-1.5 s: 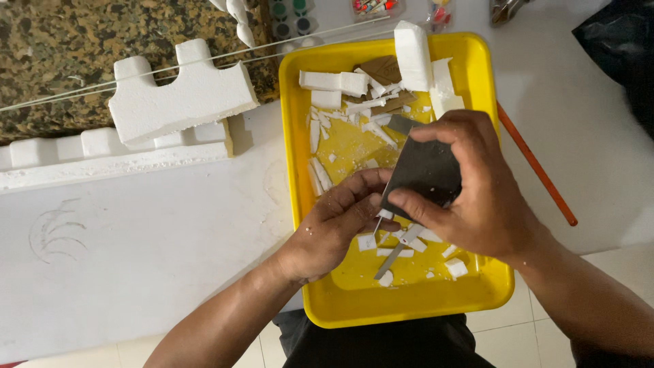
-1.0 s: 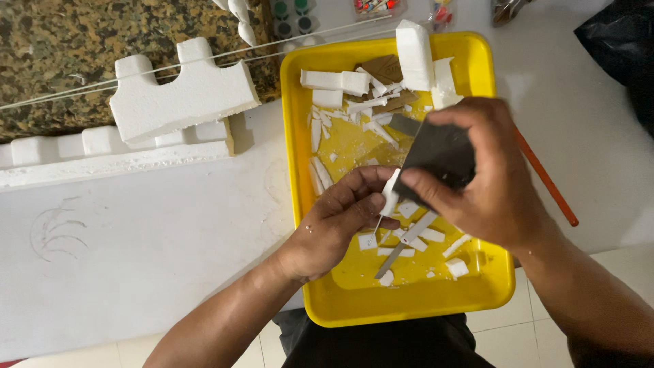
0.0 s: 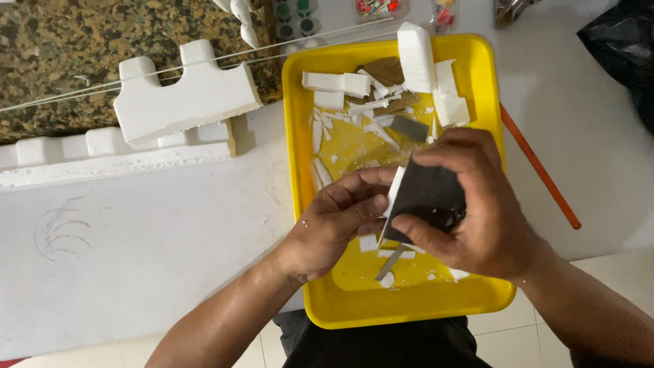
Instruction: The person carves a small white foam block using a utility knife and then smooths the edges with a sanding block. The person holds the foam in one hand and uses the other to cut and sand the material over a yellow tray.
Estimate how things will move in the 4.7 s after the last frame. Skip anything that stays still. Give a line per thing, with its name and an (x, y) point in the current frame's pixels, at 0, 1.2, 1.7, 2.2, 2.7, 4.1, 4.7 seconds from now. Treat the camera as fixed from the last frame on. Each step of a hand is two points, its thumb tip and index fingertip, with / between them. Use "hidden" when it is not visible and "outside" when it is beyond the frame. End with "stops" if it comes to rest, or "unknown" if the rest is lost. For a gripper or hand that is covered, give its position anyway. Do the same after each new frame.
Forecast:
dark sandpaper sheet: (426, 200) (464, 139) (447, 169) (424, 179) (455, 140) (459, 138) (431, 162)
small tapered white foam piece on a stick: (393, 192) (396, 195) (393, 195) (387, 215) (394, 197) (392, 195) (387, 196)
right hand: (408, 211)/(429, 150) (437, 144)/(470, 91) (425, 174)/(467, 110) (400, 197)/(425, 128) (416, 170)/(457, 103) (423, 153)/(469, 93) (398, 203)/(424, 129)

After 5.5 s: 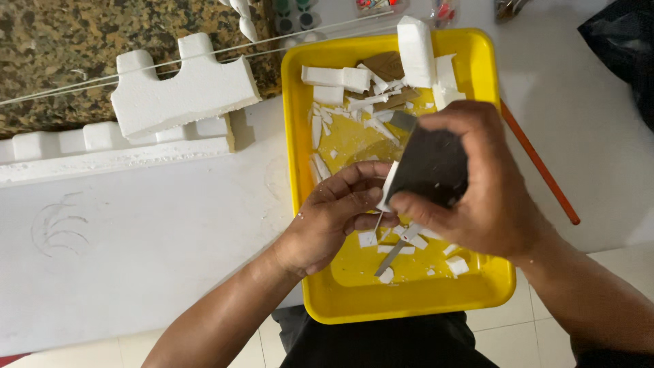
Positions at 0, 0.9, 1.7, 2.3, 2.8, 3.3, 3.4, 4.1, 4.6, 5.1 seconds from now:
dark sandpaper sheet: (429, 171) (456, 148) (431, 182) (443, 156) (424, 174) (438, 165) (436, 168) (439, 169) (420, 179) (450, 142)
small tapered white foam piece on a stick: (387, 188) (391, 190) (388, 190) (389, 191) (386, 212) (393, 192) (390, 194) (389, 196) (379, 212) (389, 197)
left hand: (376, 193)/(390, 172) (379, 197)/(392, 175) (379, 197)/(396, 177) (377, 196)/(391, 181) stops
right hand: (406, 186)/(440, 114) (428, 164)/(463, 101) (413, 194)/(430, 126) (413, 173)/(445, 109) (400, 201)/(417, 131) (411, 187)/(433, 120) (411, 192)/(431, 121) (418, 179)/(448, 113) (397, 203)/(416, 138) (422, 157)/(457, 97)

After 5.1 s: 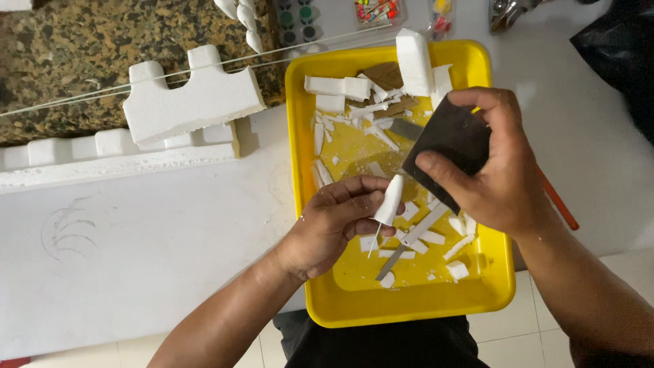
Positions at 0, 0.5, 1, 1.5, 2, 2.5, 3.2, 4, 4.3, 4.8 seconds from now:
dark sandpaper sheet: (450, 146) (426, 196) (421, 181) (452, 144) (433, 179) (430, 173) (477, 152) (477, 265) (506, 269) (482, 266)
small tapered white foam piece on a stick: (390, 200) (387, 195) (383, 195) (391, 200) (389, 200) (387, 204) (396, 205) (419, 210) (435, 202) (403, 207)
left hand: (378, 197)/(395, 187) (379, 197)/(387, 184) (377, 195)/(386, 183) (380, 200)/(391, 188) (381, 198)/(394, 186) (381, 200)/(396, 191) (388, 208)/(397, 191) (386, 201)/(403, 201) (381, 201)/(380, 154) (384, 214)/(401, 193)
right hand: (422, 161)/(455, 103) (407, 210)/(422, 142) (399, 208)/(416, 144) (420, 165)/(450, 106) (416, 188)/(440, 128) (407, 197)/(424, 135) (459, 160)/(500, 105) (429, 221)/(421, 199) (449, 203)/(436, 185) (413, 200)/(393, 189)

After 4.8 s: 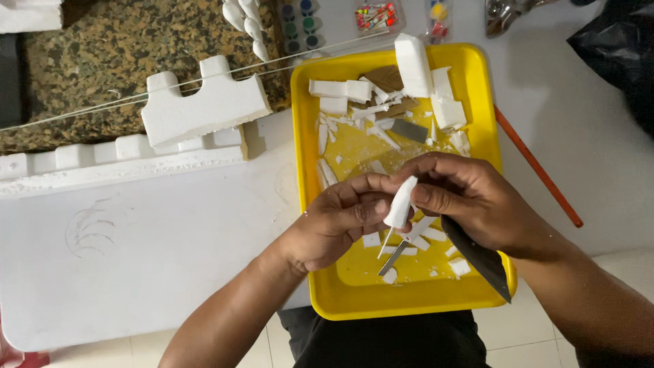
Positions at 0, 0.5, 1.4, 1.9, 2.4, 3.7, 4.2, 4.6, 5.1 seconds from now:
dark sandpaper sheet: (478, 256) (445, 220) (428, 192) (424, 196) (418, 184) (434, 161) (442, 146) (433, 165) (414, 183)
small tapered white foam piece on a stick: (402, 202) (389, 191) (388, 184) (396, 184) (380, 225) (390, 193) (389, 187) (388, 185) (382, 226)
left hand: (384, 209)/(400, 190) (375, 200)/(396, 178) (377, 192)/(386, 172) (382, 201)/(390, 184) (381, 198)/(392, 180) (380, 197)/(392, 179) (376, 192)/(388, 176) stops
right hand: (410, 195)/(392, 186) (434, 198)/(415, 171) (407, 237)/(406, 186) (398, 225)/(395, 196) (401, 215)/(399, 171) (409, 189)/(410, 155) (422, 160)/(421, 132) (417, 174)/(416, 143) (400, 207)/(392, 175)

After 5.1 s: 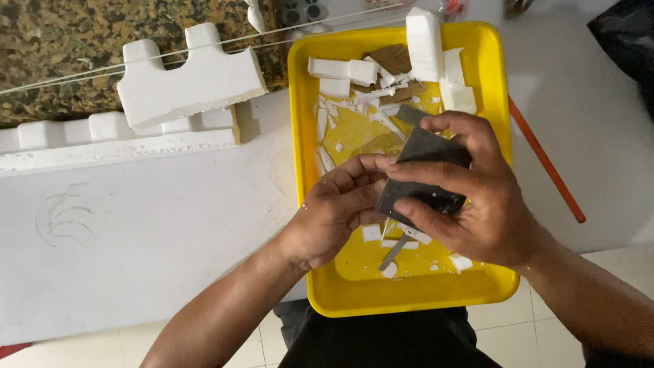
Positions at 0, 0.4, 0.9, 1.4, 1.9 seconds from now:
dark sandpaper sheet: (426, 180) (428, 171) (446, 146) (426, 178) (433, 174)
small tapered white foam piece on a stick: (386, 223) (388, 215) (395, 186) (385, 225) (392, 187)
right hand: (409, 205)/(402, 169) (406, 202)/(401, 165) (420, 168)/(423, 132) (413, 202)/(413, 160) (404, 228)/(404, 161)

